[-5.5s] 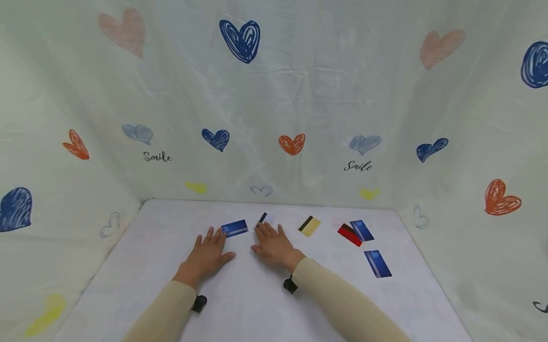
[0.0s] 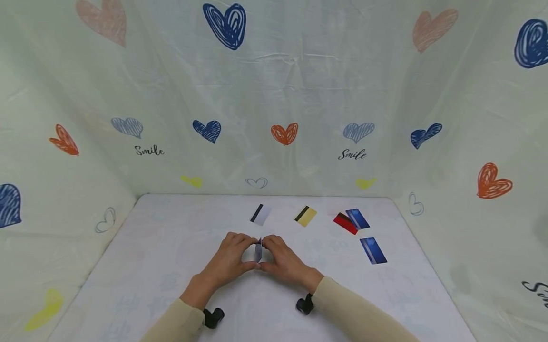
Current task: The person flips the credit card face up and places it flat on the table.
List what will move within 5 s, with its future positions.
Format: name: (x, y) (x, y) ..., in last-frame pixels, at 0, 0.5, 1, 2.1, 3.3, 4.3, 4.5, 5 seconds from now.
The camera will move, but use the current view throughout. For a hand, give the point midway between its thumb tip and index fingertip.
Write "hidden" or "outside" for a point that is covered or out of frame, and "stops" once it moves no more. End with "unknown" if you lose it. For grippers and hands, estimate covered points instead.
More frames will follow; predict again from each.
blue credit card: (259, 251) (252, 252) (254, 252) (253, 248) (251, 248) (250, 248) (250, 247) (240, 243)
left hand: (254, 256) (246, 256) (245, 254) (239, 251) (238, 251) (246, 266) (249, 270) unknown
right hand: (255, 258) (260, 254) (260, 253) (259, 250) (258, 250) (259, 263) (258, 269) (246, 264)

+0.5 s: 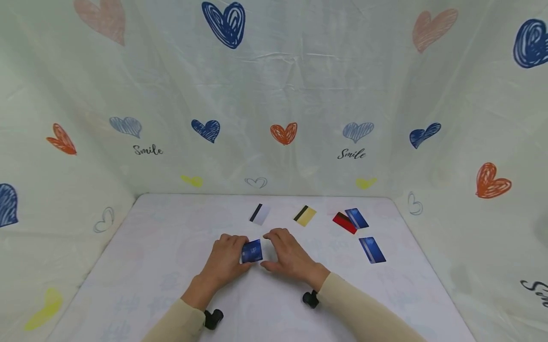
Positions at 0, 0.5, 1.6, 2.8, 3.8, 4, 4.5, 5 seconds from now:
blue credit card: (252, 252) (253, 252) (252, 248) (250, 248) (249, 248) (249, 247) (239, 243) (228, 240)
left hand: (245, 256) (244, 254) (238, 251) (237, 251) (245, 266) (248, 270) unknown
right hand: (259, 253) (259, 253) (259, 250) (257, 250) (258, 262) (257, 269) (245, 264) (233, 260)

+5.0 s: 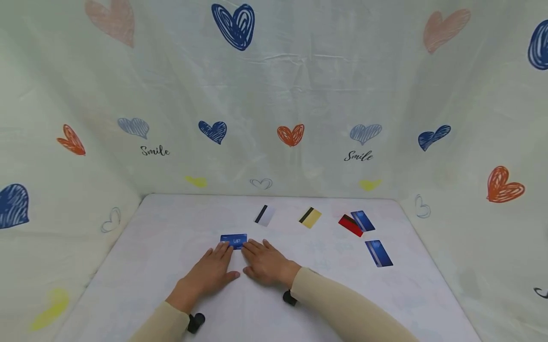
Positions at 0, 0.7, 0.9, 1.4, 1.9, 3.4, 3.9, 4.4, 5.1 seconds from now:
white credit card: (265, 216) (265, 216) (265, 216) (265, 216) (265, 215) (273, 238) (271, 244) (274, 248) (273, 258)
left hand: (231, 264) (225, 262) (224, 262) (224, 263) (224, 263) (270, 271) (270, 278) (270, 282) (265, 282)

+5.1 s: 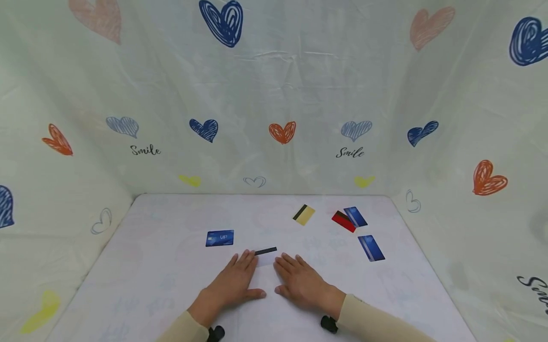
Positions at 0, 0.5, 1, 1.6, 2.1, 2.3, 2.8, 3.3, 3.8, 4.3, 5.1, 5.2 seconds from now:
left hand: (259, 279) (253, 281) (249, 267) (249, 266) (249, 267) (249, 266) (249, 266) (249, 267) (250, 265) (254, 262) (258, 259) (258, 259)
right hand: (271, 280) (265, 287) (268, 268) (267, 265) (268, 265) (268, 265) (268, 265) (267, 266) (267, 266) (267, 265) (262, 261) (261, 260)

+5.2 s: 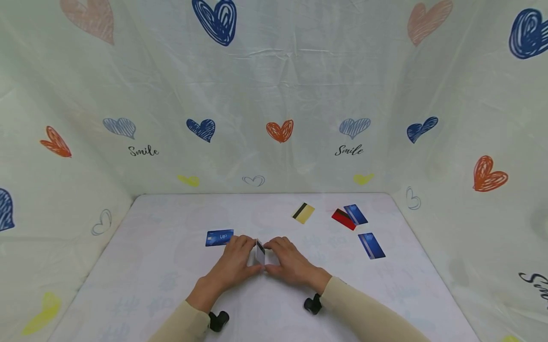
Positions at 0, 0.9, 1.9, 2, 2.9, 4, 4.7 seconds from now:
white credit card: (260, 253) (260, 254) (256, 259) (256, 259) (256, 260) (236, 257) (217, 257)
left hand: (258, 258) (250, 260) (243, 264) (242, 264) (241, 266) (238, 279) unknown
right hand: (261, 260) (266, 255) (264, 260) (264, 260) (264, 263) (243, 275) (225, 275)

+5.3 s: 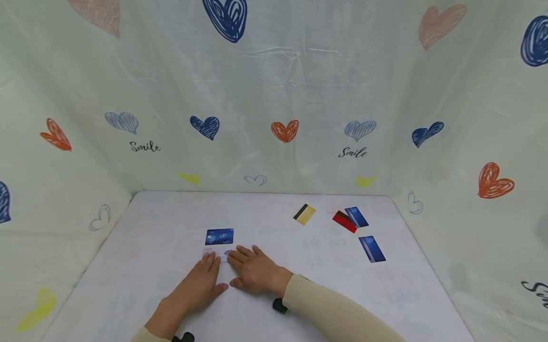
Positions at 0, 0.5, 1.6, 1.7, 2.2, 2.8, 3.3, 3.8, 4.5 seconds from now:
gold credit card: (304, 214) (304, 214) (305, 215) (305, 216) (303, 229) (286, 241) (276, 247) (271, 250) (270, 255)

